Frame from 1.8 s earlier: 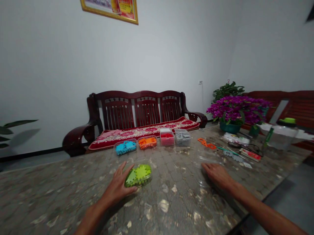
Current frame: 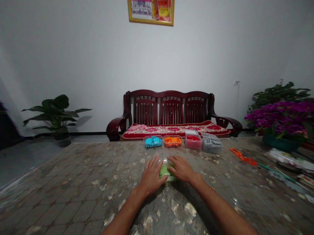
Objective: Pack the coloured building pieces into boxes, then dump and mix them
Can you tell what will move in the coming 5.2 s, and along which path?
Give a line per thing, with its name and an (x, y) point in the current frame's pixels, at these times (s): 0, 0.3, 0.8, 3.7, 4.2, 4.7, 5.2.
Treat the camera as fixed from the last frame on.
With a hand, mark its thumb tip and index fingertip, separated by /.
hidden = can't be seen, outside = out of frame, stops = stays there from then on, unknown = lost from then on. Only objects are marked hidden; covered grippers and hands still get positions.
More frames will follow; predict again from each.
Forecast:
clear box of green pieces: (166, 172) (166, 171) (167, 172) (207, 164) (240, 164) (236, 164) (236, 164)
clear plastic lid: (166, 168) (166, 168) (167, 168) (208, 161) (241, 161) (237, 161) (237, 161)
right hand: (169, 168)/(167, 159) (169, 167)/(166, 158) (168, 167)/(166, 159) (215, 167)/(212, 168) (224, 169)/(215, 163) (191, 173)/(187, 171) (192, 174)/(187, 171)

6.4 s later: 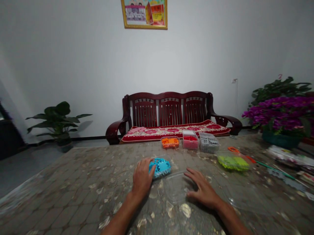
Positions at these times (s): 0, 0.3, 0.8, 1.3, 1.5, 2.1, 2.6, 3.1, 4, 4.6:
clear box of blue pieces: (159, 168) (158, 168) (158, 169) (172, 177) (172, 178) (170, 178) (172, 176) (172, 175) (174, 177) (166, 172)
clear plastic lid: (178, 186) (178, 186) (194, 176) (186, 173) (179, 171) (171, 173) (172, 172) (172, 171) (174, 173) (165, 168)
left hand: (154, 167)/(154, 161) (151, 168)/(147, 160) (148, 171)/(147, 160) (161, 177)/(159, 165) (159, 173)/(158, 164) (158, 172)/(155, 163) (171, 175)/(169, 162) (172, 177)/(169, 164) (160, 171)/(156, 162) (155, 166)/(154, 165)
right hand: (186, 193)/(184, 175) (190, 193)/(187, 184) (203, 173)/(203, 173) (195, 175)/(195, 178) (189, 178)/(188, 180) (180, 181)/(175, 176) (182, 178)/(173, 173) (174, 171)/(173, 162) (199, 174)/(199, 166) (191, 190)/(185, 181)

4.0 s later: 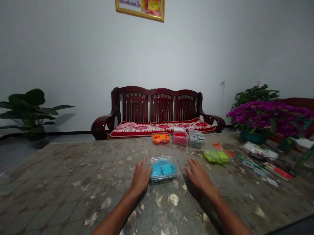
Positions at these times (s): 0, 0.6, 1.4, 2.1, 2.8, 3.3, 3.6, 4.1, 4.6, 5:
clear box of blue pieces: (163, 170) (156, 166) (195, 168) (229, 171) (231, 172) stops
clear box of orange pieces: (161, 138) (161, 138) (161, 138) (161, 138) (161, 138) (161, 138) (160, 140) (155, 154) (153, 160) (157, 167)
clear plastic lid: (163, 166) (156, 162) (196, 164) (230, 168) (233, 168) stops
clear plastic lid: hidden hidden hidden (166, 172) (164, 173) (164, 174) (164, 174) (164, 175) (165, 181) (184, 179)
left hand: (150, 166)/(146, 157) (145, 161)/(145, 160) (175, 176)/(175, 171) (161, 184)/(165, 184) (148, 156)/(149, 145) (154, 146)/(158, 139) (154, 145)/(157, 143) (145, 160)/(147, 160) (143, 166)/(144, 168) (147, 175)/(147, 177)
right hand: (186, 167)/(187, 160) (179, 182)/(173, 174) (196, 171)/(193, 172) (226, 177)/(221, 176) (178, 172)/(177, 165) (180, 172)/(177, 166) (179, 172)/(177, 164) (176, 180)/(174, 181) (172, 196)/(169, 171) (194, 194)/(189, 172)

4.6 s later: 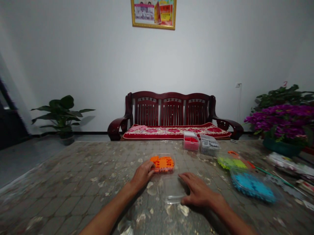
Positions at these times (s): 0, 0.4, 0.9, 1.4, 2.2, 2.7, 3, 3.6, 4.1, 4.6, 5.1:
clear box of orange pieces: (162, 164) (167, 172) (173, 179) (170, 178) (171, 177) (170, 176) (171, 174) (170, 176) (211, 195) (276, 213) (262, 203)
clear plastic lid: (175, 187) (195, 188) (205, 183) (170, 174) (171, 173) (170, 172) (171, 170) (170, 172) (212, 192) (279, 210) (265, 200)
left hand: (153, 170)/(153, 172) (157, 179)/(157, 181) (161, 185)/(163, 186) (154, 167)/(157, 162) (167, 175)/(169, 165) (169, 172)/(170, 163) (169, 173)/(170, 164) (164, 164)/(164, 158) (190, 181)/(188, 172) (176, 179)/(178, 171) (164, 172)/(167, 168)
right hand: (182, 205)/(179, 177) (206, 206)/(200, 181) (215, 181)/(218, 179) (180, 186)/(175, 183) (173, 172)/(175, 162) (173, 171)/(173, 163) (173, 173)/(174, 164) (175, 170)/(175, 162) (189, 202)/(187, 182) (238, 206)/(231, 191) (201, 168)/(198, 157)

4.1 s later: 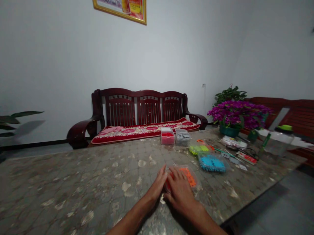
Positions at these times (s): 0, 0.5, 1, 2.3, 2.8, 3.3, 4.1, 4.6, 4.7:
clear box of orange pieces: (183, 180) (224, 179) (218, 175) stops
hinged box of red pieces: (168, 138) (168, 138) (168, 138) (146, 164) (146, 166) (145, 167) (144, 165) stops
clear plastic lid: (184, 176) (226, 176) (220, 172) stops
left hand: (166, 172)/(165, 165) (155, 174)/(156, 167) (142, 171)/(145, 167) (132, 163)/(134, 159) (132, 163)/(135, 157) (129, 162)/(133, 156) (139, 167)/(138, 159) (139, 168)/(140, 162) (139, 168)/(140, 162)
right hand: (167, 192)/(164, 174) (204, 182)/(199, 172) (176, 159)/(174, 150) (153, 165)/(149, 167) unknown

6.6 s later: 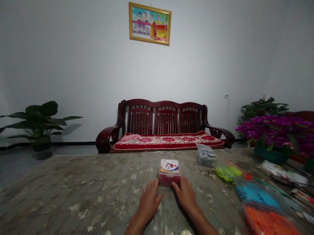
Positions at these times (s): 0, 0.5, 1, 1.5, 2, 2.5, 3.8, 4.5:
hinged box of red pieces: (170, 173) (164, 161) stops
hinged box of grey pieces: (207, 156) (207, 156) (207, 156) (207, 155) (190, 168) hidden (187, 180) (185, 176)
left hand: (160, 196)/(160, 181) (158, 197)/(159, 181) (157, 195)/(161, 186) (157, 195)/(160, 187) (157, 194)/(161, 187) (157, 195)/(161, 187) (179, 186)/(185, 172) (181, 182)/(186, 175)
right hand: (176, 183)/(175, 179) (169, 169)/(173, 169) (191, 163)/(187, 160) (204, 157)/(199, 155) (184, 170)/(180, 170) unknown

